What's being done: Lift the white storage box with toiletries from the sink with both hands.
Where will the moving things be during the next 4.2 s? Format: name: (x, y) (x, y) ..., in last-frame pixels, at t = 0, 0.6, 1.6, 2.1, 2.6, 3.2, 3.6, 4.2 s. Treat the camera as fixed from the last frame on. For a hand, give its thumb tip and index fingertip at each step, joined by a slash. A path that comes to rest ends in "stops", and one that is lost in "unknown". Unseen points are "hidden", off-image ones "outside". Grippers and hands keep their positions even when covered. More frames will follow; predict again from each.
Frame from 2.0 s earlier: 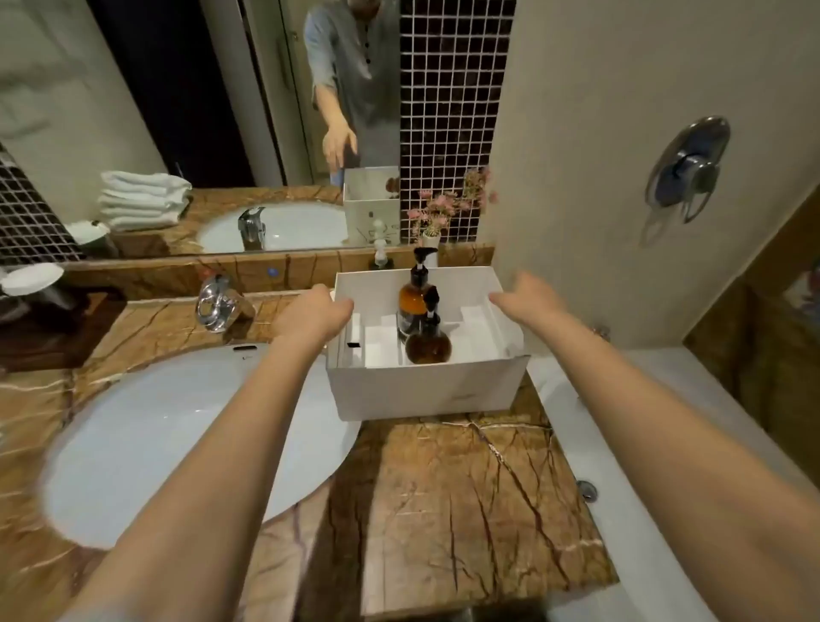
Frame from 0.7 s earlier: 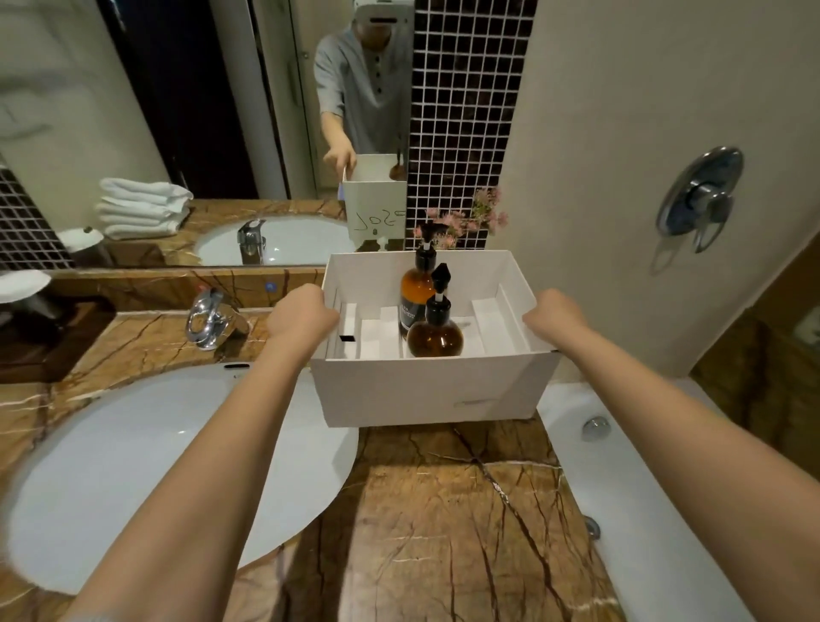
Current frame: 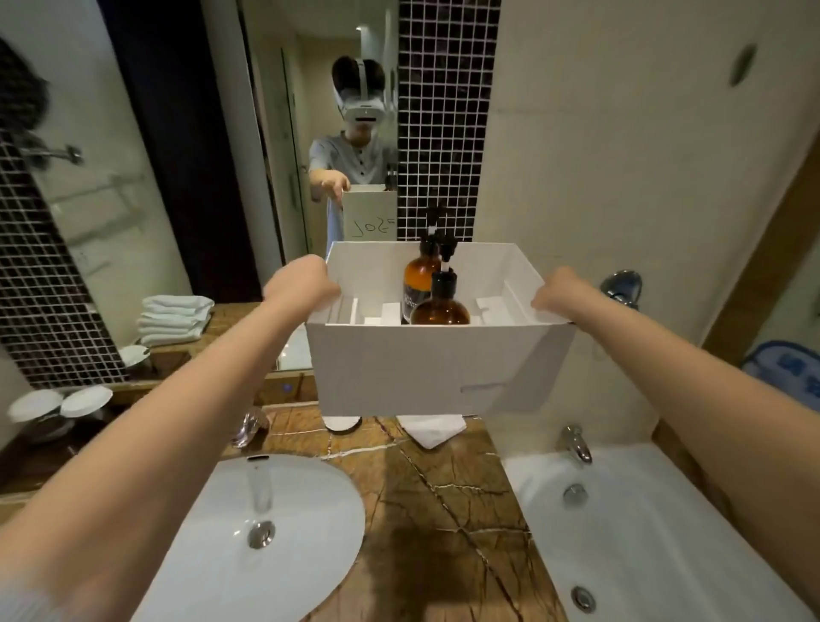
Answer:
white storage box: (436, 333) (588, 342) outside hidden hidden hidden hidden hidden
amber pump bottle with black label: (422, 282) (572, 283) outside hidden hidden hidden hidden hidden
amber pump bottle with white label: (439, 321) (596, 323) outside hidden hidden hidden hidden hidden
left hand: (322, 288)/(322, 295) (455, 276)/(459, 282) outside unknown
right hand: (539, 302)/(542, 300) (729, 320)/(727, 320) outside unknown

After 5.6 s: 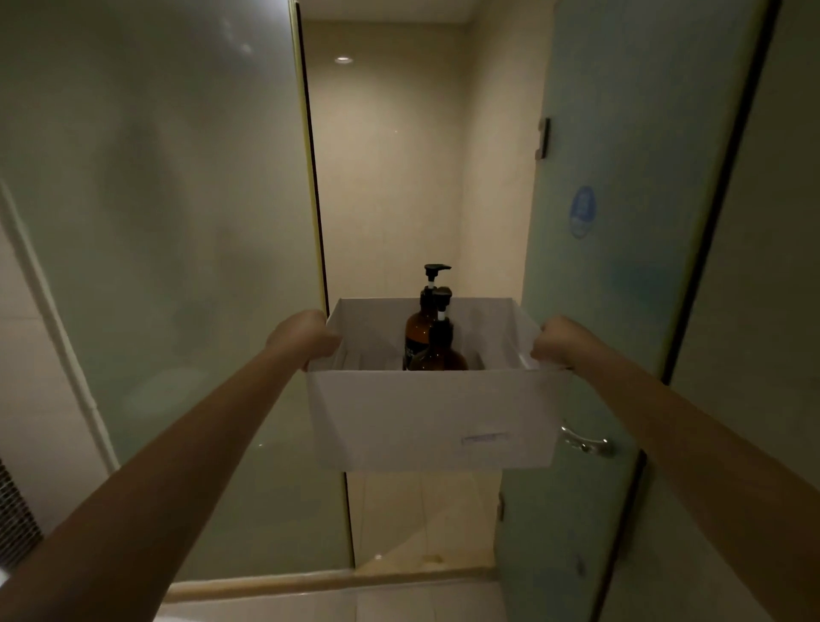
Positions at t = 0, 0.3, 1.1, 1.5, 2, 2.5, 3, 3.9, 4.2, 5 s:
white storage box: (433, 383) (425, 340) (415, 288) (423, 280) (424, 264) (409, 257) (380, 240) (326, 241) (315, 247) (292, 268)
amber pump bottle with black label: (422, 337) (415, 303) (409, 263) (417, 258) (419, 246) (404, 242) (374, 227) (313, 231) (300, 238) (276, 259)
amber pump bottle with white label: (438, 363) (429, 322) (419, 277) (426, 271) (427, 257) (411, 250) (381, 233) (330, 233) (320, 238) (299, 262)
left hand: (325, 346)/(324, 349) (337, 314)/(336, 313) (358, 266)/(360, 267) (374, 262)/(373, 263) (383, 250)/(383, 251) (373, 247)/(373, 247) (346, 231)/(347, 230) (303, 237)/(305, 235) (298, 244)/(298, 244) (273, 267)/(274, 268)
right hand: (540, 354)/(542, 356) (508, 317)/(512, 318) (472, 273)/(477, 276) (470, 266)/(474, 268) (463, 251)/(466, 253) (443, 246)/(445, 247) (408, 230)/(409, 230) (337, 229)/(334, 230) (319, 234)/(316, 235) (298, 256)/(296, 260)

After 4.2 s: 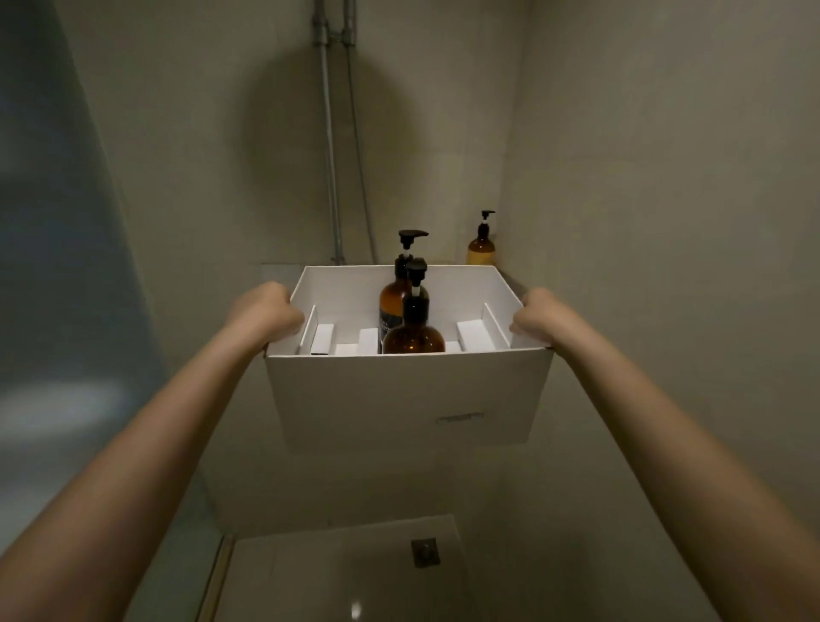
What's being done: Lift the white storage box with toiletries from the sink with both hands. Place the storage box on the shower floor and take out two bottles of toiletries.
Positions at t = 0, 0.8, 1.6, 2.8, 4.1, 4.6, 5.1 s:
white storage box: (407, 358) (354, 375) (356, 467) (365, 610) outside stops
amber pump bottle with black label: (397, 308) (345, 326) (352, 428) (365, 575) (361, 602) (365, 601) (365, 619)
amber pump bottle with white label: (414, 342) (348, 365) (357, 467) (368, 616) outside outside outside
left hand: (289, 323)/(286, 324) (247, 340)/(247, 343) (281, 458)/(280, 460) (316, 605)/(315, 609) (338, 621)/(332, 602) (370, 613)/(362, 588) outside/(365, 605)
right hand: (516, 325)/(517, 323) (441, 349)/(439, 353) (418, 442)/(421, 443) (411, 589)/(412, 589) outside/(387, 599) outside outside

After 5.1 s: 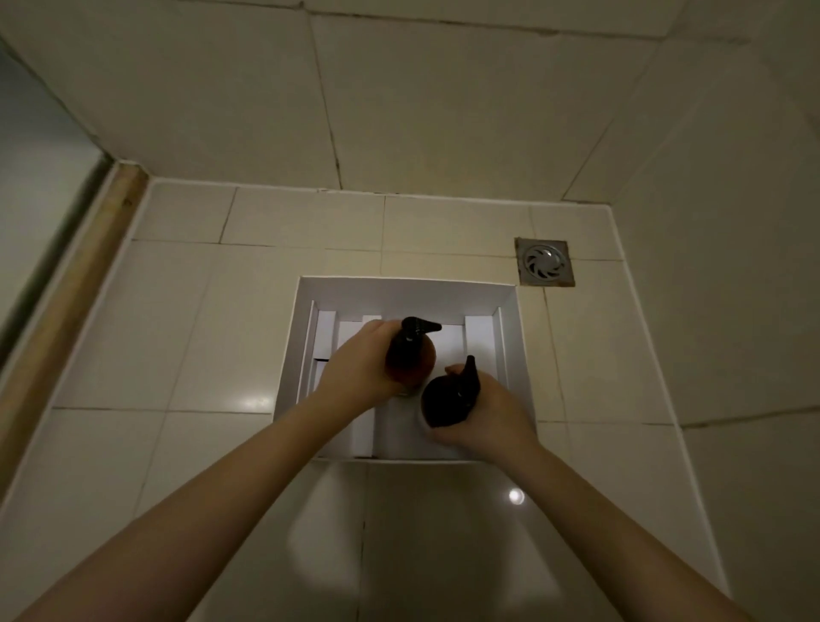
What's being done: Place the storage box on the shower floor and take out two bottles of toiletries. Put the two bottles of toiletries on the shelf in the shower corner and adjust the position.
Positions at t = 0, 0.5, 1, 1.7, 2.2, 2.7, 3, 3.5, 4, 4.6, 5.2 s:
amber pump bottle with black label: (410, 359) (412, 360) (351, 315) outside hidden hidden hidden hidden hidden hidden hidden
amber pump bottle with white label: (447, 401) (447, 406) (470, 341) outside hidden hidden hidden hidden hidden hidden hidden
left hand: (421, 376)/(411, 331) (424, 385)/(410, 336) (366, 337)/(341, 260) outside unknown
right hand: (424, 423)/(441, 377) (433, 437)/(442, 373) (456, 366)/(472, 284) outside outside unknown

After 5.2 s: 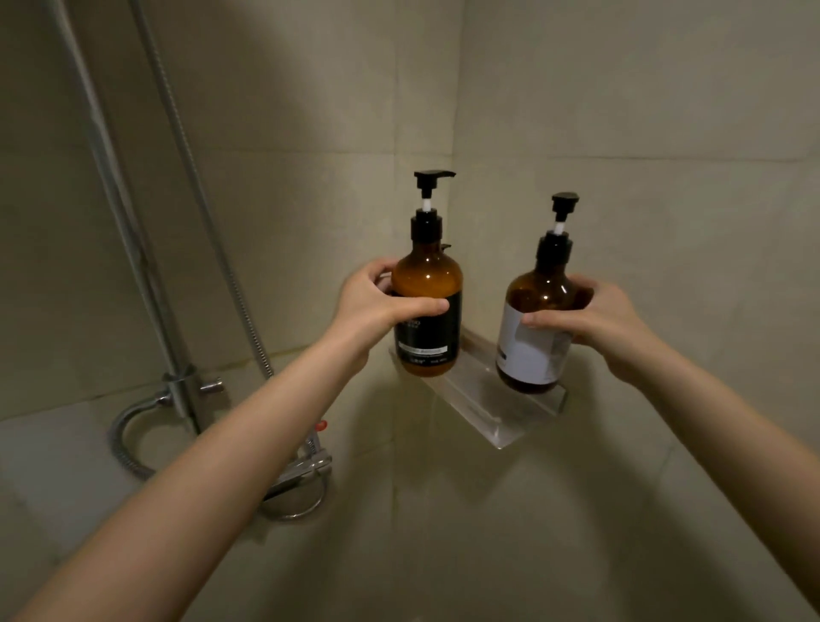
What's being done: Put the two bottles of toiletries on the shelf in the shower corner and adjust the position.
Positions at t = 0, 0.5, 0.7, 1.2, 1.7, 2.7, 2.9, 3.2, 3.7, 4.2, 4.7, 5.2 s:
amber pump bottle with black label: (428, 312) (463, 320) (468, 329) (473, 345) (472, 346) (467, 347) stops
amber pump bottle with white label: (537, 330) (522, 347) (518, 356) (515, 371) stops
left hand: (442, 303)/(412, 266) (476, 317)/(457, 282) (479, 327)/(465, 291) (480, 343)/(471, 305) (480, 353)/(471, 311) (472, 329)/(475, 303) (473, 329)/(475, 302) (475, 323)/(477, 300) (475, 324)/(480, 302) (475, 324)/(477, 303) (474, 325)/(479, 303) (438, 296)/(434, 272)
right hand: (519, 319)/(532, 291) (501, 336)/(526, 312) (499, 346)/(526, 323) (496, 363)/(522, 339) (498, 366)/(526, 339) (495, 340)/(539, 336) (503, 348)/(541, 336) (505, 344)/(543, 332) (510, 343)/(552, 332) (508, 336)/(558, 336) (510, 341)/(551, 334) (506, 342)/(545, 336)

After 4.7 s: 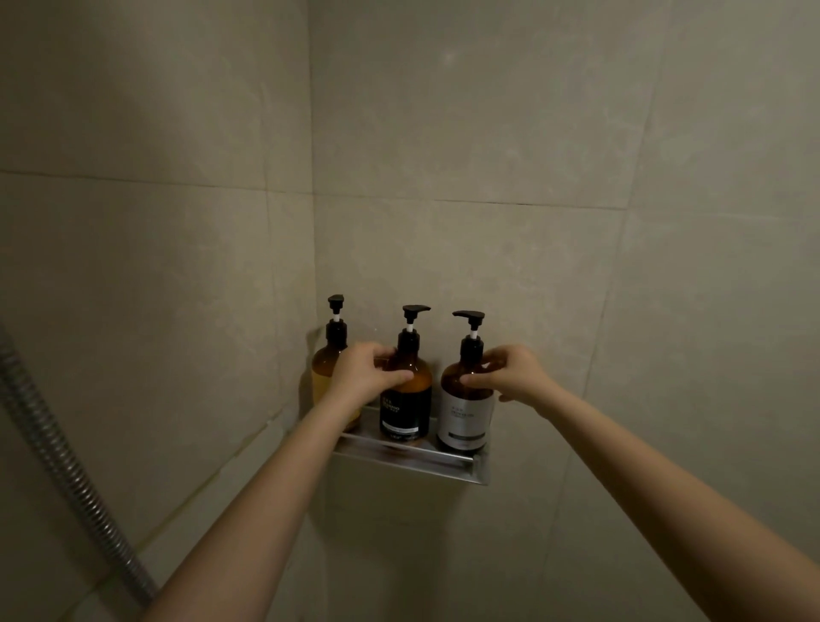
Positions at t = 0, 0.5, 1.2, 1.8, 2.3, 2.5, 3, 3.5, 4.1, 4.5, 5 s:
amber pump bottle with yellow label: (329, 382) (338, 389) (343, 388) (348, 390) (345, 388) (348, 380) (348, 380) (348, 380) (347, 387) (344, 389) (356, 390)
left hand: (412, 374)/(396, 350) (344, 356)/(320, 330) (339, 367)/(325, 345) (353, 361)/(336, 348) (354, 358)/(331, 345) (343, 338)/(323, 326) (418, 380)/(394, 352) (393, 363)/(378, 343) (344, 369)/(323, 344) (337, 373)/(324, 344) (368, 344)/(361, 327)
right hand: (461, 377)/(478, 359) (456, 379)/(472, 362) (454, 377)/(472, 359) (455, 378)/(471, 361) (456, 379)/(473, 361) (457, 378)/(473, 360) (455, 379)/(474, 360) (453, 379)/(474, 362) (455, 379)/(476, 362) (456, 379)/(476, 360) (474, 340)/(485, 334)

